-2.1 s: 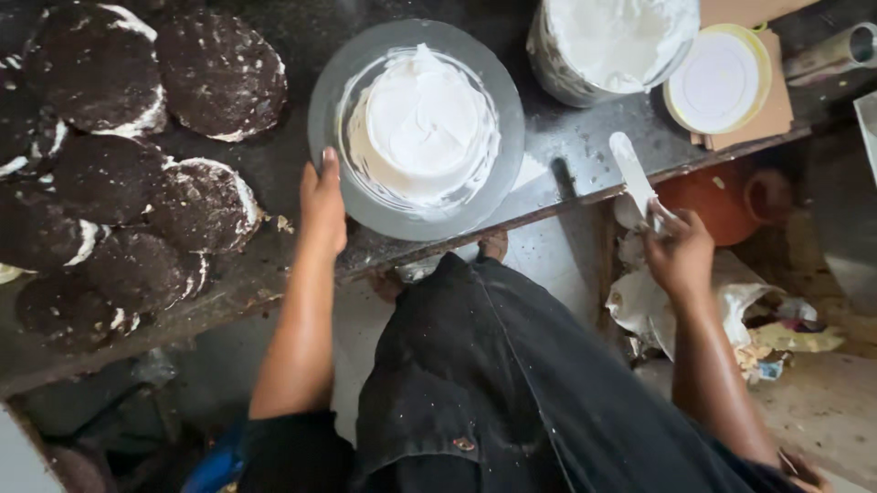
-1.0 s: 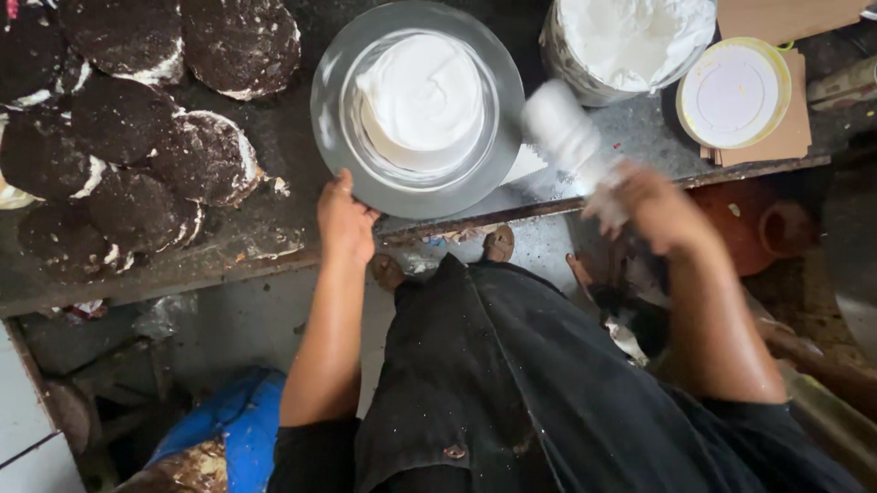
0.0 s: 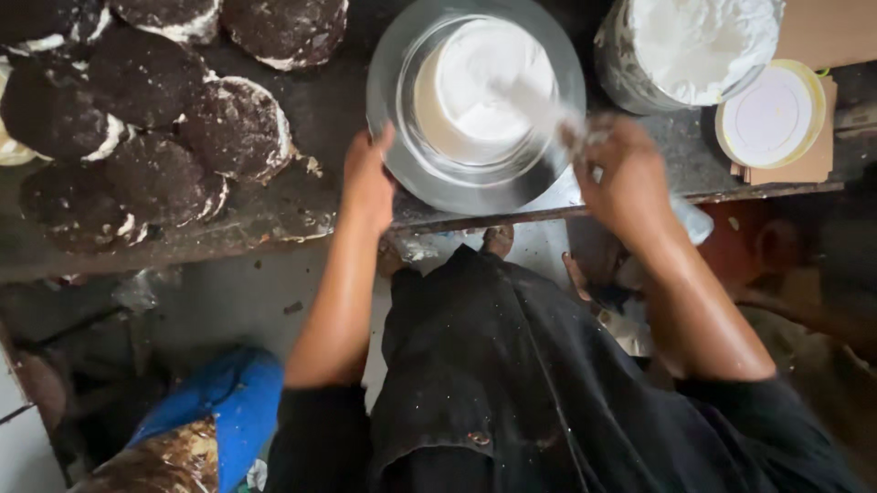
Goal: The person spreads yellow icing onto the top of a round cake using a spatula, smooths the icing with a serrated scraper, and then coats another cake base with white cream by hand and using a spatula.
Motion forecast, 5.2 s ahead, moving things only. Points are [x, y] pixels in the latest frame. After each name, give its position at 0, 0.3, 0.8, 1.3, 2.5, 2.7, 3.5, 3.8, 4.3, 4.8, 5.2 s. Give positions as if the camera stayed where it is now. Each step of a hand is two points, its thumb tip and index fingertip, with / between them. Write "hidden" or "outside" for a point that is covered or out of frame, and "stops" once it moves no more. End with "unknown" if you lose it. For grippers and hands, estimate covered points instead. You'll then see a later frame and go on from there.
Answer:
round grey cake turntable: [476, 104] [453, 126] [394, 113] [386, 113] [375, 121] [379, 123] [352, 158] [348, 162] [347, 169] [363, 161] [357, 165]
white frosted round cake: [485, 88] [460, 117] [404, 99] [391, 92] [385, 100] [382, 105] [381, 65] [383, 95] [365, 115] [385, 90] [379, 112]
black-handled metal icing spatula: [565, 126] [547, 134] [492, 126] [490, 117] [484, 143] [477, 146] hidden hidden hidden hidden hidden
left hand: [392, 136]/[396, 132] [366, 154]/[371, 166] [333, 190]/[347, 190] [260, 110]/[246, 104] [279, 209]/[290, 197] [291, 227]/[301, 209] [454, 229]/[458, 210] [282, 221]/[312, 185] [273, 230]/[339, 174] [297, 224]/[345, 189] [265, 204]/[330, 164]
right hand: [589, 167]/[585, 145] [562, 171]/[554, 143] [520, 174]/[504, 146] [512, 154]/[505, 141] [507, 179]/[488, 152] [501, 180]/[478, 152] [426, 186]/[403, 169] [439, 188]/[421, 181] [438, 182]/[412, 180] [438, 172]/[420, 170] [430, 175]/[420, 181]

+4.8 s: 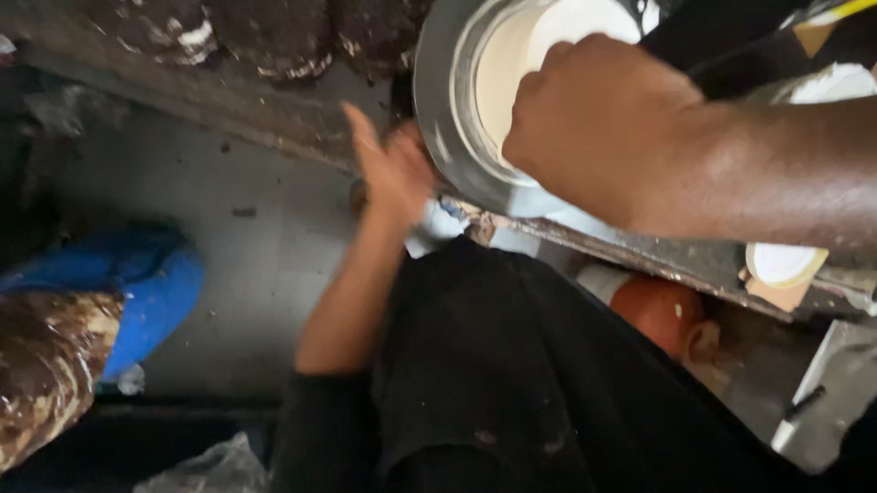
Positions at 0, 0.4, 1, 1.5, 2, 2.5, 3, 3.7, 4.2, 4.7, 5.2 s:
round grey cake turntable: [466, 96] [460, 96] [492, 86] [490, 63] [499, 84] [493, 60] [504, 64] [513, 83] [505, 84] [508, 87] [512, 78]
white frosted round cake: [534, 41] [517, 58] [503, 68] [495, 46] [515, 64] [501, 46] [502, 47] [517, 77] [508, 74] [515, 72] [515, 67]
black-handled metal icing spatula: hidden hidden [862, 217] [738, 282] [790, 124] [781, 159] stops
white triangular serrated scraper: [611, 194] [611, 194] [611, 194] [611, 194] [611, 194] [611, 194] [822, 173] outside [872, 121] outside [791, 197]
left hand: [363, 117]/[433, 112] [354, 77]/[431, 78] [387, 85]/[374, 88] [382, 67]/[368, 65] [408, 11]/[401, 15] [404, 12]/[402, 17] [415, 20]/[420, 27] [416, 47]/[413, 55] [414, 37]/[416, 52] [417, 72]/[405, 73] [448, 180]/[445, 174]
right hand: [608, 149]/[582, 137] [596, 148]/[574, 148] [800, 243]/[829, 243] [706, 289]/[694, 290] [742, 176]/[736, 159] [633, 197]/[663, 177] [628, 182]/[636, 180] outside [655, 183]/[658, 173] [678, 191]/[693, 173] [608, 185]/[613, 163]

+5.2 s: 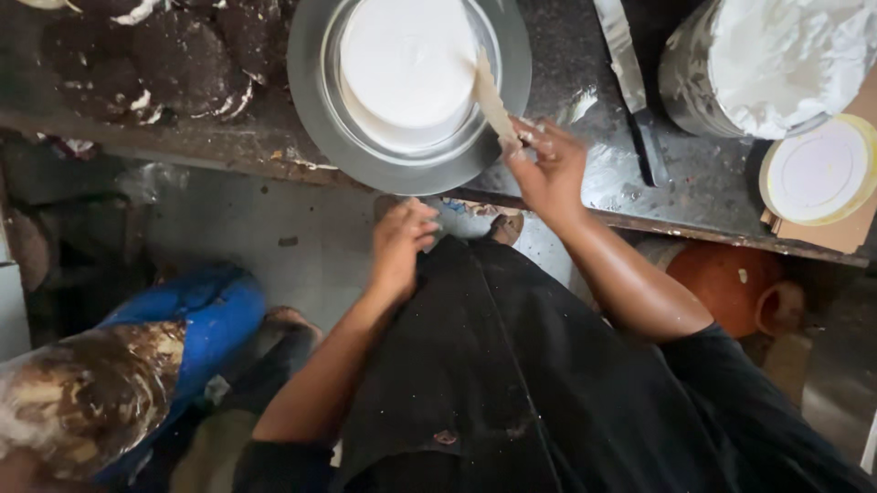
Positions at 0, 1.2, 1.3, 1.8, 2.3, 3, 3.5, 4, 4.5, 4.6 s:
round grey cake turntable: [410, 75] [415, 87] [416, 89] [413, 86] [415, 93] [407, 91] [408, 89] [413, 86] stops
white triangular serrated scraper: [492, 101] [479, 123] [476, 125] [473, 121] [483, 172] [603, 138] [504, 112] stops
left hand: [377, 185]/[385, 181] [345, 164]/[353, 168] [391, 192]/[396, 194] [324, 167]/[341, 177] [366, 193]/[380, 184] [301, 62]/[315, 69] [302, 140]/[295, 138] [383, 188]/[394, 201] [366, 167]/[383, 172] [361, 161]/[377, 168]
right hand: [507, 145]/[505, 122] [478, 180]/[480, 138] [475, 181]/[474, 139] [482, 180]/[481, 145] [523, 196]/[516, 179] [620, 187]/[623, 167] [532, 149]/[525, 136] [528, 157]/[523, 141] [520, 163]/[515, 144] [521, 164]/[517, 146]

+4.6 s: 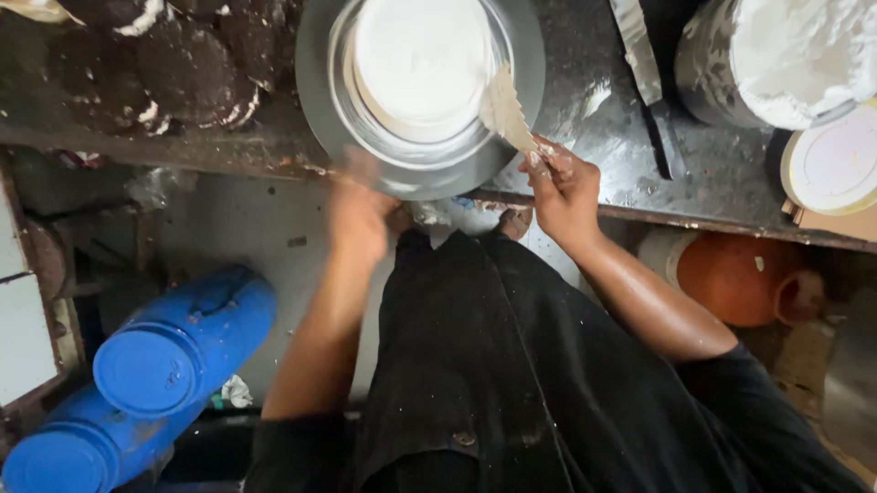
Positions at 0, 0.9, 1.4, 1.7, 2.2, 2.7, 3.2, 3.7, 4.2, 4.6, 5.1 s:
round grey cake turntable: [421, 77] [421, 72] [418, 78] [403, 81] [411, 83] [419, 78] [457, 65] [482, 69] stops
white frosted round cake: [422, 62] [421, 57] [416, 68] [403, 68] [411, 70] [424, 61] [475, 48] [514, 49] stops
black-handled metal icing spatula: [647, 79] [647, 79] [647, 79] [647, 79] [647, 79] [647, 79] [647, 79] [658, 87] [760, 87] [740, 82] [798, 102]
white triangular serrated scraper: [506, 110] [750, 123] [507, 80] [480, 112] [476, 121] [483, 168] [725, 117] [561, 96] stops
left hand: [365, 158]/[381, 165] [332, 133]/[340, 129] [361, 137]/[369, 138] [317, 139]/[316, 137] [420, 207]/[418, 203] [407, 232]/[406, 202] [369, 187]/[378, 182] [393, 247]/[394, 227] [621, 201]/[620, 154] [596, 197]/[590, 176] [650, 192]/[629, 154]
right hand: [531, 159]/[526, 140] [742, 172]/[738, 151] [541, 132]/[533, 114] [500, 169]/[494, 142] [481, 187]/[480, 155] [517, 207]/[508, 179] [713, 185]/[713, 163] [635, 159]/[667, 130] [643, 146]/[645, 139] outside [674, 176]/[700, 117]

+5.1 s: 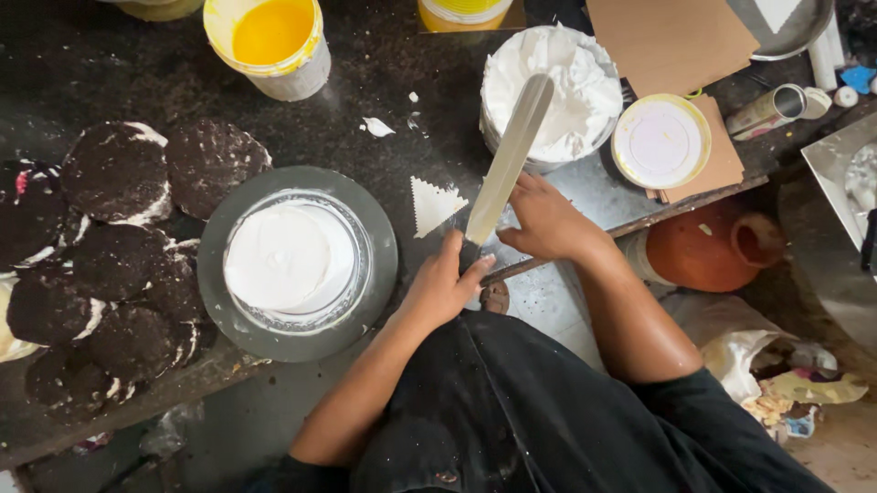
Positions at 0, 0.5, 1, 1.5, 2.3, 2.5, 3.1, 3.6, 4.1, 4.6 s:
round grey cake turntable: [297, 264] [297, 264] [297, 264] [297, 264] [221, 291] [218, 299] [218, 299] [279, 272] [284, 268] [252, 283]
white frosted round cake: [286, 259] [286, 259] [286, 259] [286, 259] [198, 294] [197, 301] [197, 301] [271, 266] [280, 256] [250, 274]
black-handled metal icing spatula: [502, 178] [495, 166] [480, 198] [508, 266] [345, 254] [309, 284] [396, 248] [332, 232] [315, 266] [429, 288]
left hand: [488, 260]/[464, 239] [475, 242]/[456, 233] [470, 247]/[475, 254] [472, 300]/[450, 284] [309, 369]/[310, 373] [322, 370]/[328, 365] [410, 331]/[394, 324] [336, 343]/[343, 335] [276, 359]/[285, 353] [404, 333]/[393, 326]
right hand: [505, 235]/[494, 191] [518, 202]/[506, 150] [490, 207]/[470, 188] [675, 142]/[677, 114] [411, 289]/[391, 253] [371, 307]/[351, 274] [535, 152]/[534, 135] [403, 258]/[385, 232] [384, 283]/[373, 266] [473, 226]/[458, 205]

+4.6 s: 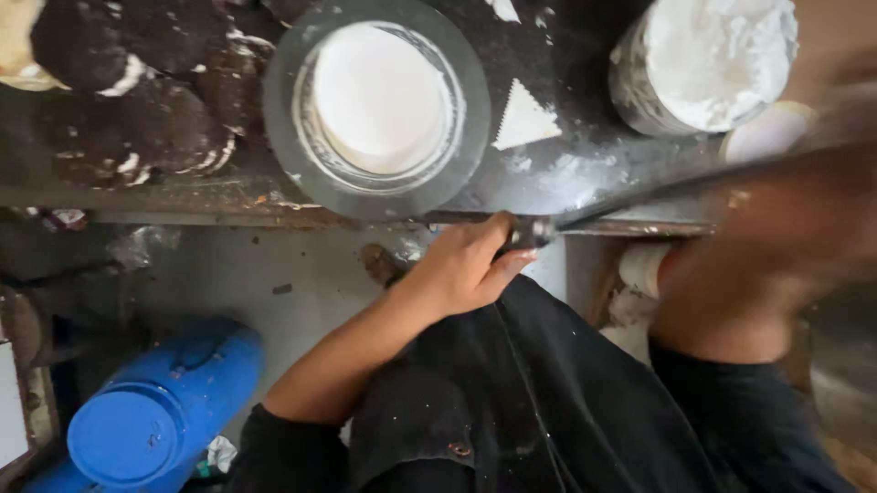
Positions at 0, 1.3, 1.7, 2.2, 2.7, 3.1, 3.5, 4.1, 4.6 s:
round grey cake turntable: [377, 108] [386, 108] [370, 120] [370, 120] [387, 111] [377, 119] [372, 126] [372, 126] [382, 109]
black-handled metal icing spatula: [610, 205] [450, 175] [606, 146] [556, 118] [531, 95] [481, 112] [444, 135] [562, 107] [499, 97]
left hand: [512, 240]/[498, 228] [339, 199]/[338, 191] [526, 236]/[516, 221] [515, 218]/[499, 207] [400, 208]/[406, 205] [346, 195]/[351, 192] [474, 235]/[481, 230] [513, 215]/[500, 197] [351, 192]/[359, 186]
right hand: [622, 165]/[619, 134] [474, 193]/[451, 171] [548, 164]/[545, 154] [533, 170]/[557, 114] [546, 161]/[550, 119] [511, 170]/[513, 144] [459, 170]/[447, 156] [544, 186]/[555, 113] [530, 164]/[531, 132]

